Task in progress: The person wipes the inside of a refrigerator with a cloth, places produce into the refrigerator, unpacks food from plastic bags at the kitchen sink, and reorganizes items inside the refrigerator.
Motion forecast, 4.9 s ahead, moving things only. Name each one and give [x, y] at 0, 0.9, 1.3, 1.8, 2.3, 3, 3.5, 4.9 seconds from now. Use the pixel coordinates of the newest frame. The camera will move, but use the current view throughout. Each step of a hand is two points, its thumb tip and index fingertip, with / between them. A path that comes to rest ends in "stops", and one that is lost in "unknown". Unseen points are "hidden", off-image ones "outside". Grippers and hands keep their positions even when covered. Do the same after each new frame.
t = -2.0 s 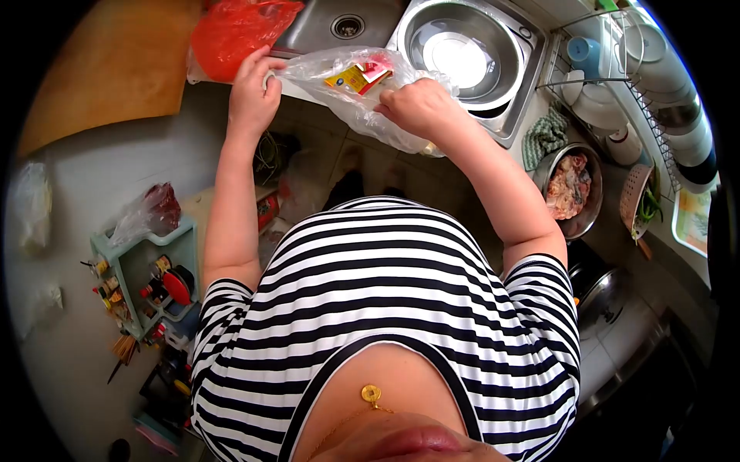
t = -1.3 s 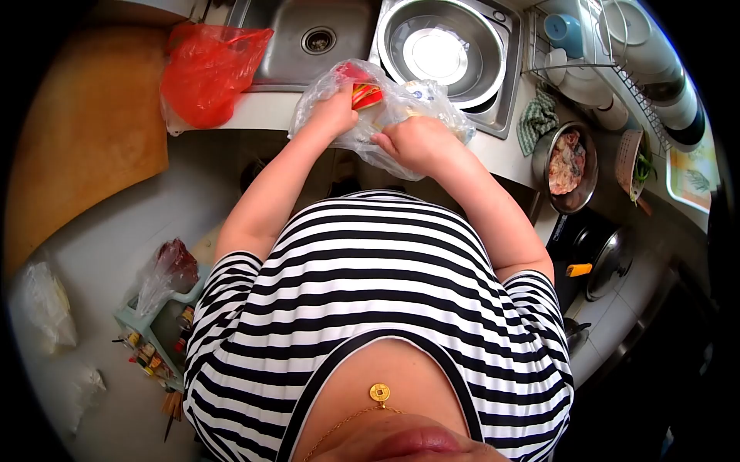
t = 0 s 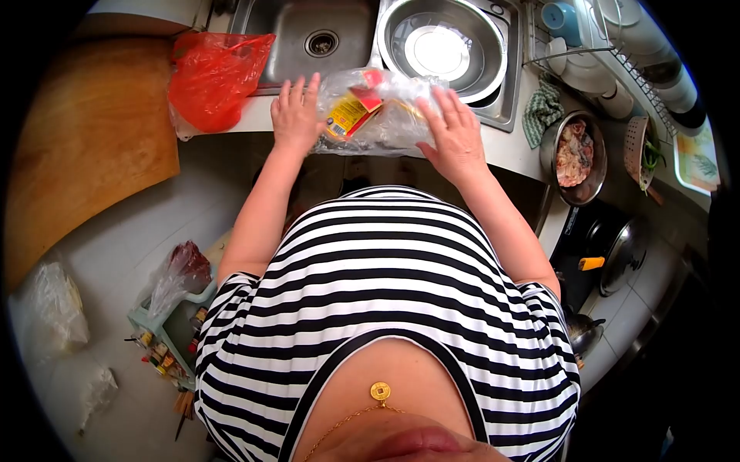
clear plastic bag with red and yellow packet: [356, 112] [392, 165] [430, 205] [500, 262] [513, 336] [517, 360] [505, 348] [481, 379]
left hand: [320, 109]/[318, 81] [364, 170]/[389, 154] [415, 215]/[447, 166] [454, 245]/[462, 244] [480, 347]/[492, 330] [499, 364]/[505, 357] [487, 345]/[491, 343] [425, 178]/[433, 157]
right hand: [429, 125]/[427, 95] [396, 174]/[382, 147] [431, 224]/[427, 217] [523, 263]/[536, 256] [554, 341]/[561, 333] [490, 389]/[510, 374] [491, 355]/[504, 346] [482, 339]/[479, 336]

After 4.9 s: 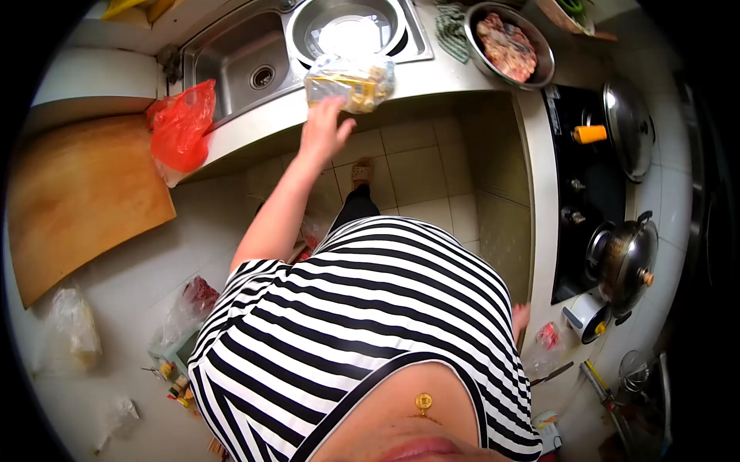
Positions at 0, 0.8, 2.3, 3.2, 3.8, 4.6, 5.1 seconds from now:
clear plastic bag of small wrapped foods: [350, 83] [328, 66] [331, 92] [330, 99] [323, 85] stops
left hand: [351, 120]/[344, 96] [300, 62]/[302, 57] [298, 79]/[298, 76] [315, 90]/[316, 85] [313, 67]/[312, 64] [313, 78]/[313, 77] [299, 78]/[298, 78]
right hand: [528, 299]/[524, 298] [359, 45]/[360, 42] [331, 80]/[337, 73] [340, 81]/[330, 77] [326, 57]/[323, 60] [336, 68]/[337, 69] [342, 60]/[340, 57]

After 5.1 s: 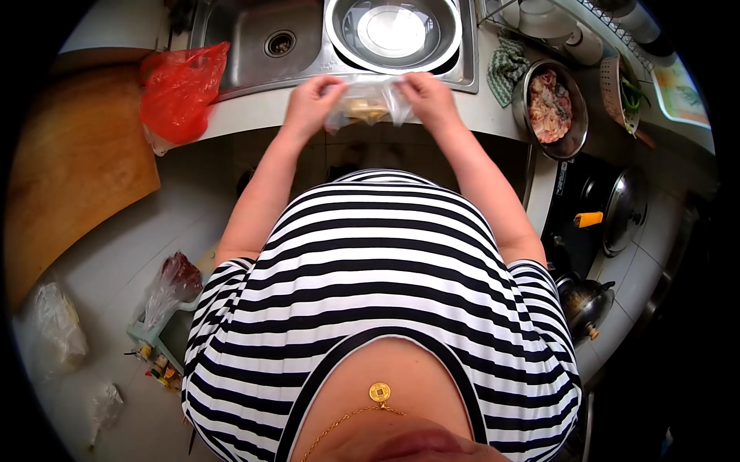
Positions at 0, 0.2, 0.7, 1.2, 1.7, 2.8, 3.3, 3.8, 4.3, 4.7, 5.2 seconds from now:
clear plastic bag of small wrapped foods: [368, 102] [365, 98] [363, 93] [373, 85] [408, 103] [382, 108] [375, 102] [373, 104] [384, 116] [376, 114] [372, 112]
left hand: [344, 89]/[341, 87] [337, 80]/[331, 77] [289, 76]/[285, 72] [405, 91]/[405, 86] [403, 95]/[383, 100] [352, 93]/[354, 88] [349, 82]/[351, 75] [339, 91]/[346, 82] [357, 114]/[366, 105] [344, 102]/[346, 102] [330, 91]/[335, 81]
right hand: [399, 85]/[397, 79] [404, 78]/[404, 80] [459, 73]/[451, 66] [502, 80]/[470, 64] [518, 96]/[493, 78] [497, 115]/[489, 109] [491, 104]/[484, 101] [491, 110]/[481, 107] [494, 126]/[484, 132] [497, 123]/[483, 125] [490, 126]/[477, 132]

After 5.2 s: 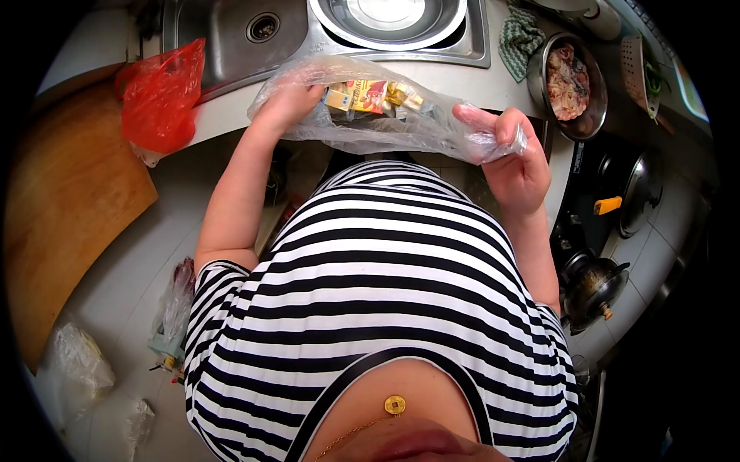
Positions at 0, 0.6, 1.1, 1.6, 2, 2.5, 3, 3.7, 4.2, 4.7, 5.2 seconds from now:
clear plastic bag of small wrapped foods: [376, 106] [384, 104] [385, 105] [377, 101] [378, 103] [391, 106] [397, 100] [390, 95] [393, 93] [386, 99] [361, 97]
left hand: [323, 80]/[327, 67] [348, 95]/[352, 85] [362, 96]/[371, 85] [341, 69]/[354, 60] [323, 73]/[339, 60] [366, 99]/[373, 85] [385, 86]/[392, 79] [367, 76]/[372, 82] [369, 77]/[383, 83] [337, 98]/[315, 79] [244, 161]/[227, 113]
right hand: [521, 130]/[506, 136] [507, 133]/[495, 138] [504, 130]/[492, 139] [498, 128]/[483, 136] [500, 132]/[486, 141] [514, 128]/[498, 129] [528, 115]/[504, 118] [529, 100]/[506, 102] [532, 101]/[508, 103] [531, 116]/[509, 119] [522, 131]/[516, 122]

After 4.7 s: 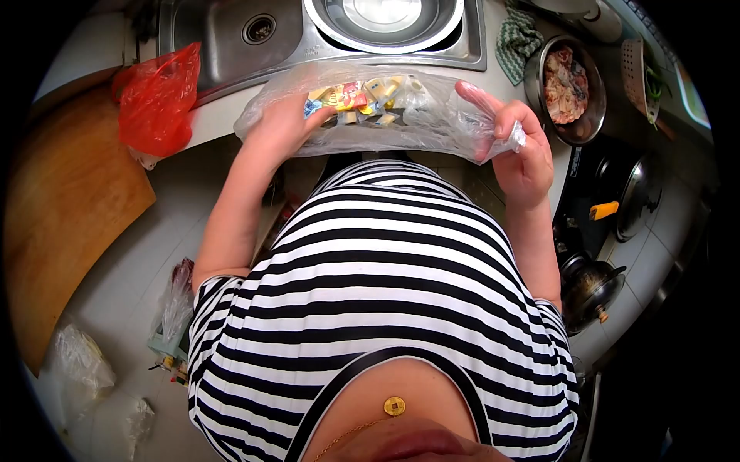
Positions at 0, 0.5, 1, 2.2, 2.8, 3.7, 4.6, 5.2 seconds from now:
clear plastic bag of small wrapped foods: [376, 109] [350, 110] [359, 111] [442, 387] [440, 400] [473, 397] [476, 393] [480, 395]
left hand: [329, 105]/[308, 85] [236, 173]/[218, 128] [314, 102]/[318, 74] [448, 374]/[440, 375] [446, 402]/[443, 401] [478, 399]/[483, 398] [484, 396]/[487, 395] [482, 400]/[494, 394]
right hand: [522, 129]/[499, 131] [512, 144]/[506, 134] [503, 170]/[481, 168] [432, 394]/[441, 388] [442, 408]/[448, 402] [480, 403]/[482, 399] [483, 391]/[491, 386] [493, 394]/[491, 389]

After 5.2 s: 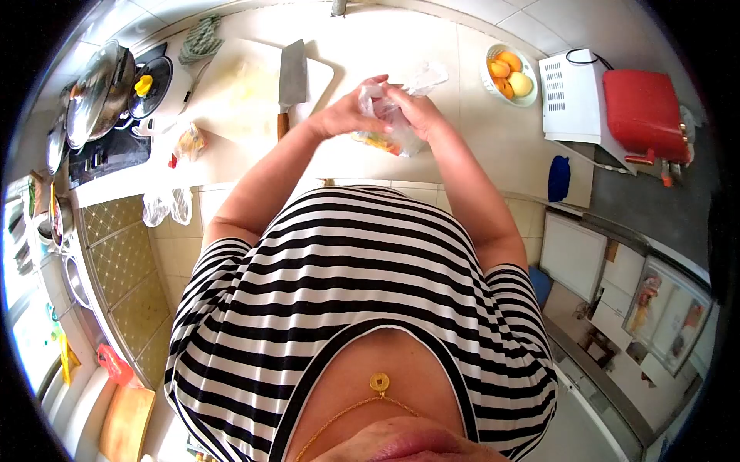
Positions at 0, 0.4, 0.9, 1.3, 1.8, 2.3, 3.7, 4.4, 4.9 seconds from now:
clear plastic bag of small wrapped foods: [387, 125] [387, 126] [387, 129] [382, 137] [377, 135] [387, 141] [386, 146] [382, 150] [387, 137]
left hand: [388, 118]/[387, 75] [383, 101]/[386, 97] [383, 108]/[390, 102] [385, 105]/[391, 106] [377, 86]/[381, 79] [324, 108]/[328, 103] [372, 132]/[377, 120] [372, 135]/[382, 129] [296, 115]/[283, 99]
right hand: [389, 79]/[376, 90] [400, 78]/[391, 89] [408, 92]/[396, 98] [395, 105]/[397, 92] [400, 123]/[402, 112] [418, 155]/[420, 154] [390, 130]/[381, 128] [385, 128]/[390, 124] [420, 125]/[420, 127]

